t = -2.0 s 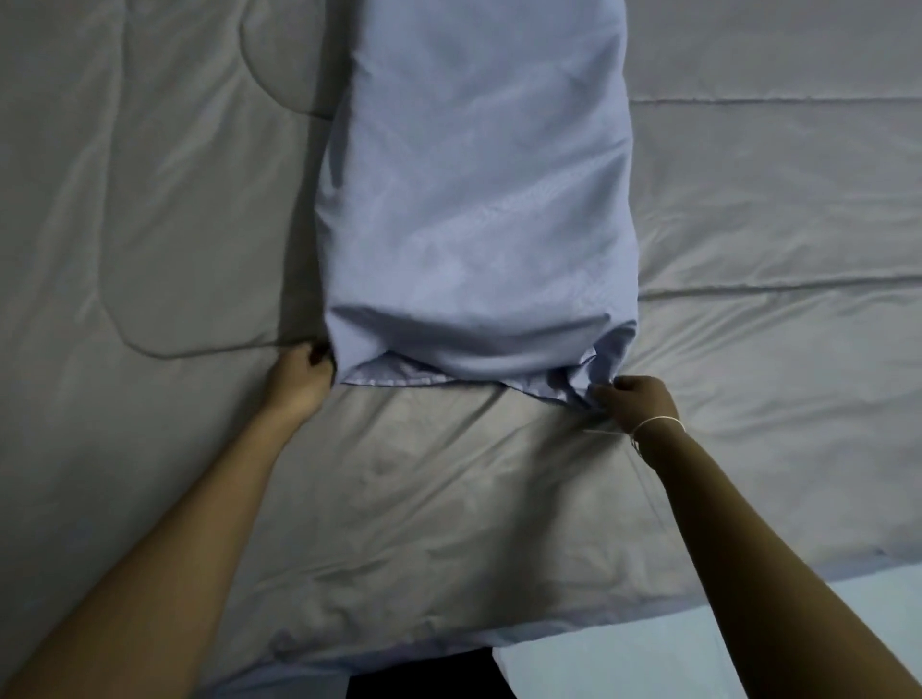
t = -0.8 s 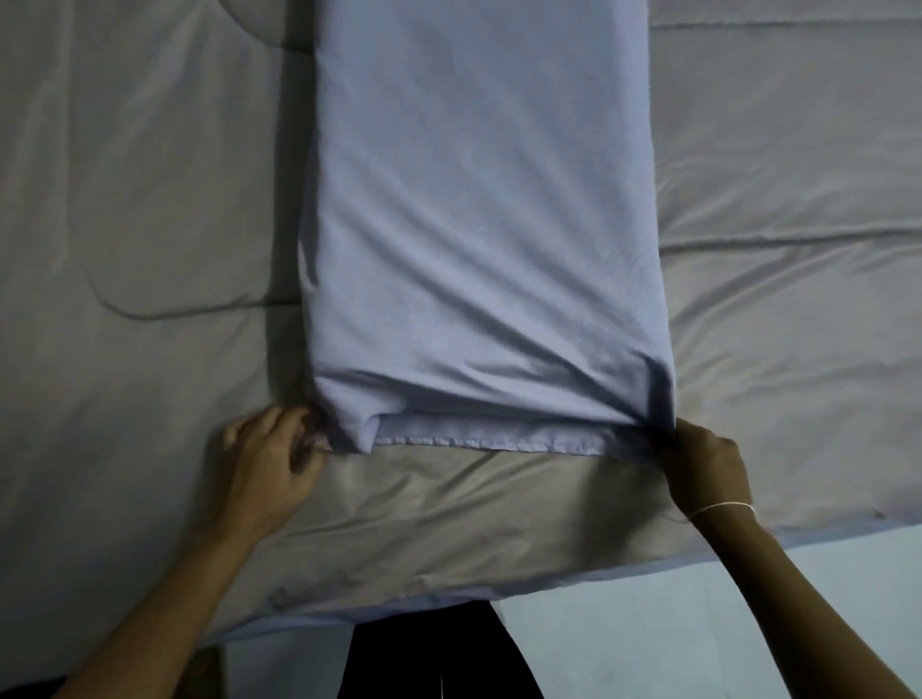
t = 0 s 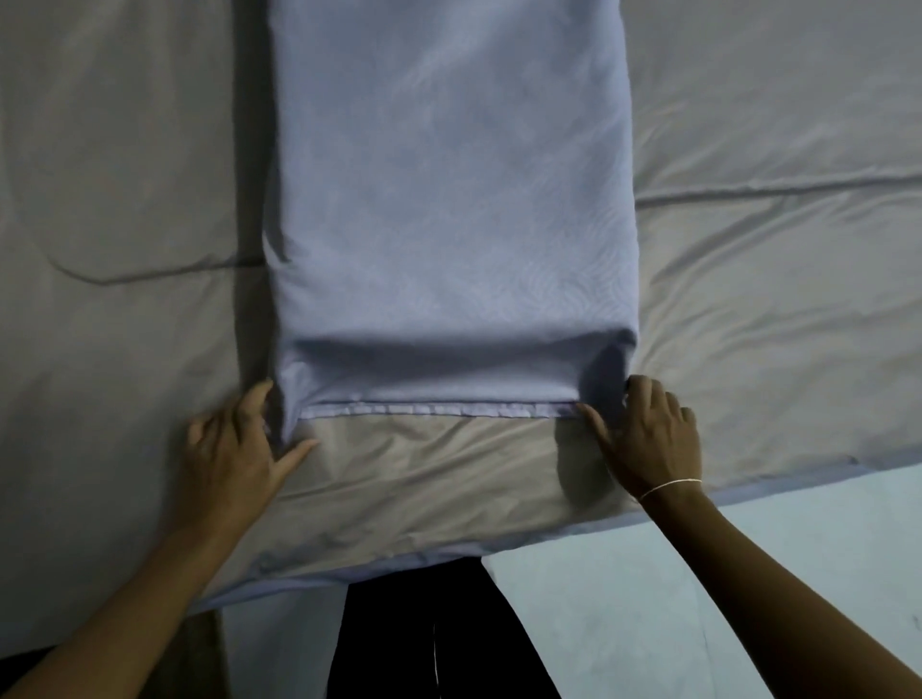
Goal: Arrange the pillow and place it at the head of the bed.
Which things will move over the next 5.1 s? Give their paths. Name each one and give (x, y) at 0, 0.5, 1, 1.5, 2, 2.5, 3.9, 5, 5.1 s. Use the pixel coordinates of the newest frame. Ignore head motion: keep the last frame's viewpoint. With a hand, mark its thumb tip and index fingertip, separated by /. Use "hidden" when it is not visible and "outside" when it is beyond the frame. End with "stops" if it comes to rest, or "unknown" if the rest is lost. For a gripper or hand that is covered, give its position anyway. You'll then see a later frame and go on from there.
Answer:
lavender pillow: (452, 151) (460, 158) (456, 119) (450, 141) (463, 139) (465, 135) (464, 136) (467, 135) (462, 145)
left hand: (311, 429)/(257, 388) (261, 429)/(312, 390) (377, 265)/(373, 209) (418, 190)/(385, 128) (421, 189)/(393, 133) outside (500, 314)/(479, 247) (406, 130)/(391, 54) (422, 93)/(412, 30)
right hand: (584, 403)/(628, 405) (630, 424)/(609, 357) (564, 277)/(592, 218) (560, 154)/(608, 110) (553, 3)/outside outside (544, 259)/(583, 203) (527, 88)/(562, 36) (472, 102)/(478, 48)

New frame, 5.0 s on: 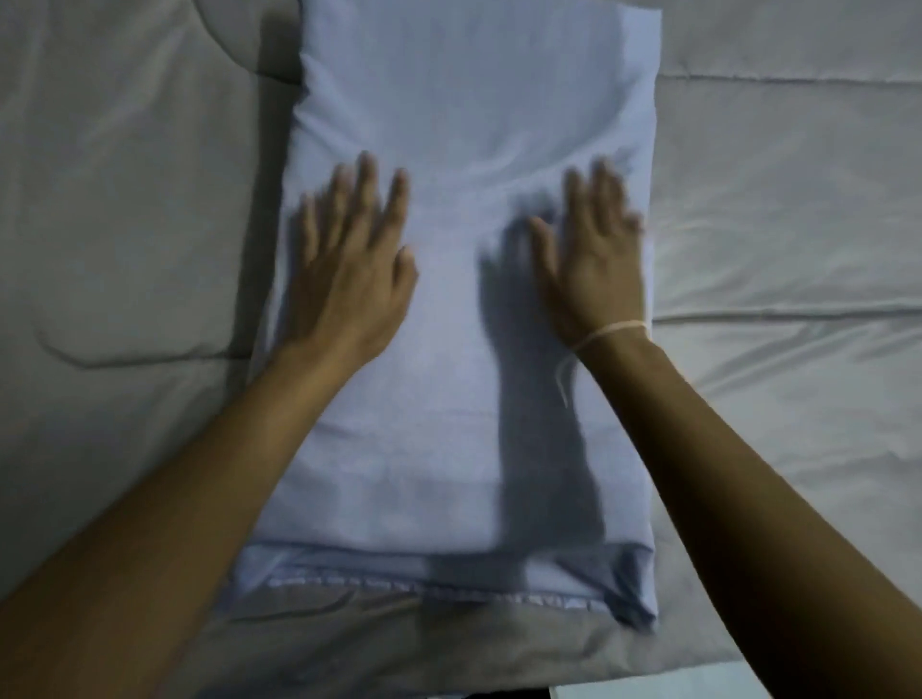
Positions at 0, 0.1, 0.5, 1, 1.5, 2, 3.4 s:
lavender pillow: (468, 259) (464, 263) (466, 262) (469, 271) (469, 276) (479, 275) outside
left hand: (405, 254)/(395, 180) (426, 213)/(422, 151) (398, 231)/(372, 159) (354, 315)/(307, 248) (349, 304)/(343, 255) (367, 279)/(359, 293) outside
right hand: (534, 222)/(574, 170) (477, 226)/(487, 171) (526, 242)/(563, 189) (557, 296)/(610, 251) (556, 312)/(577, 267) (530, 323)/(602, 262) outside

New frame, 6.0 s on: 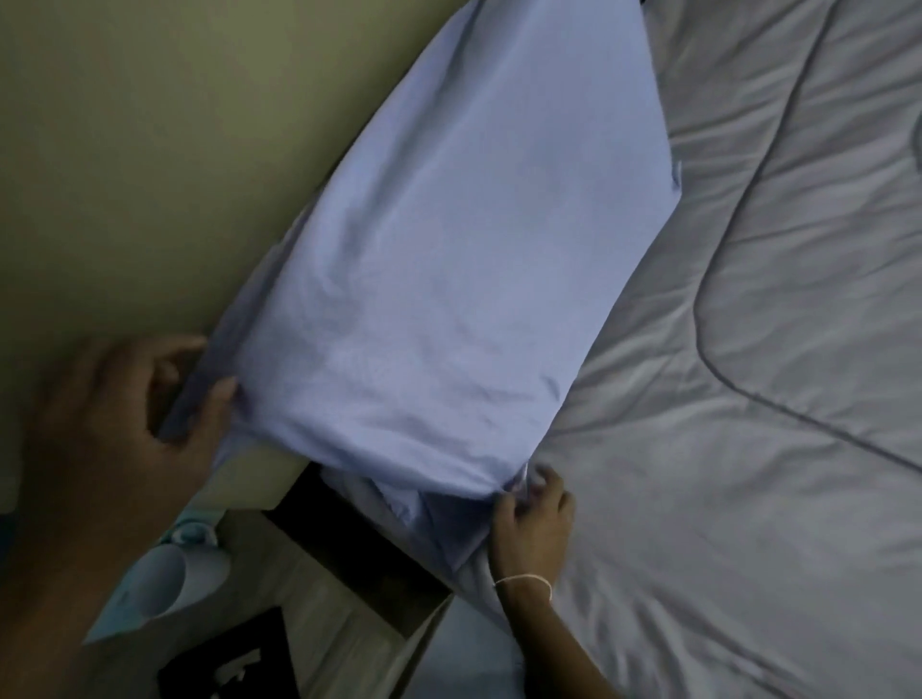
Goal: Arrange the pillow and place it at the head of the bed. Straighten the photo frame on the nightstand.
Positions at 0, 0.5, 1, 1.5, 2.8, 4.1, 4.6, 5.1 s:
lavender pillow: (461, 259) (466, 272) (403, 476) stops
photo frame with black back: (233, 667) (233, 667) (233, 667) (233, 667) (233, 667) outside outside outside
left hand: (230, 375)/(223, 347) (435, 394)/(444, 320) (486, 589)/(440, 466) unknown
right hand: (507, 488)/(530, 468) (446, 486)/(488, 436) (692, 555)/(711, 435) unknown

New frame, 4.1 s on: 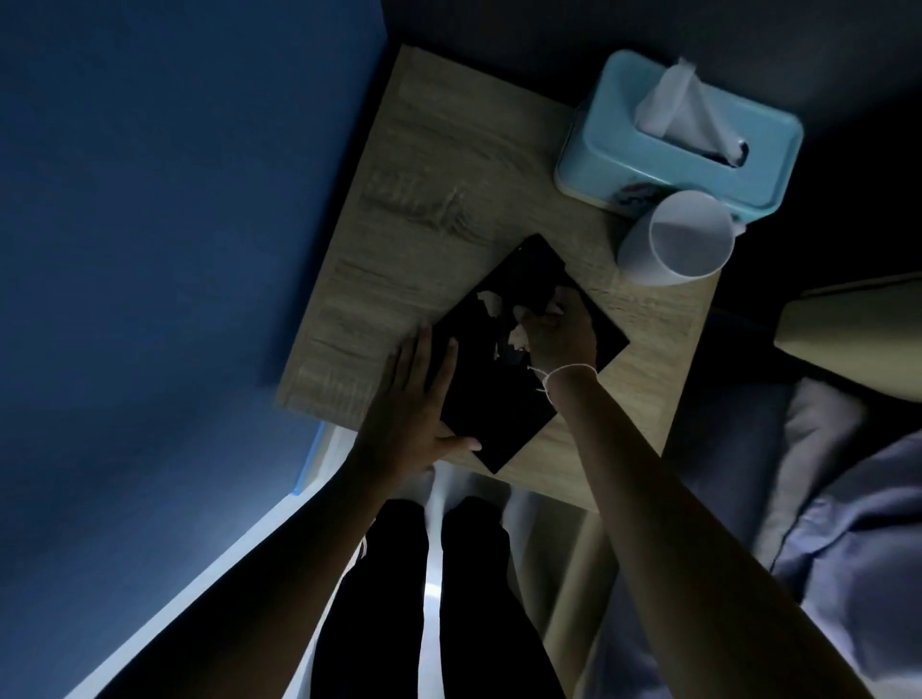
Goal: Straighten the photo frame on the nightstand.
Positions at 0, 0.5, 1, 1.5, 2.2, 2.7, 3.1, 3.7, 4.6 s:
photo frame with black back: (507, 356) (509, 369) (519, 365) (560, 327) (559, 250) (527, 276) (500, 281) (503, 279) (525, 207)
left hand: (481, 446)/(449, 341) (428, 398)/(466, 363) (494, 400)/(496, 382) (558, 310)/(552, 280) (456, 174)/(496, 205) (435, 230)/(460, 240) (417, 293)/(424, 251) (427, 353)/(411, 280) (440, 282)/(431, 201)
right hand: (516, 310)/(538, 298) (530, 300)/(551, 288) (593, 314)/(582, 287) (634, 347)/(609, 329) (690, 182)/(641, 195) (640, 241)/(611, 238) (549, 339)/(587, 297) (527, 387)/(580, 329) (512, 336)/(580, 281)

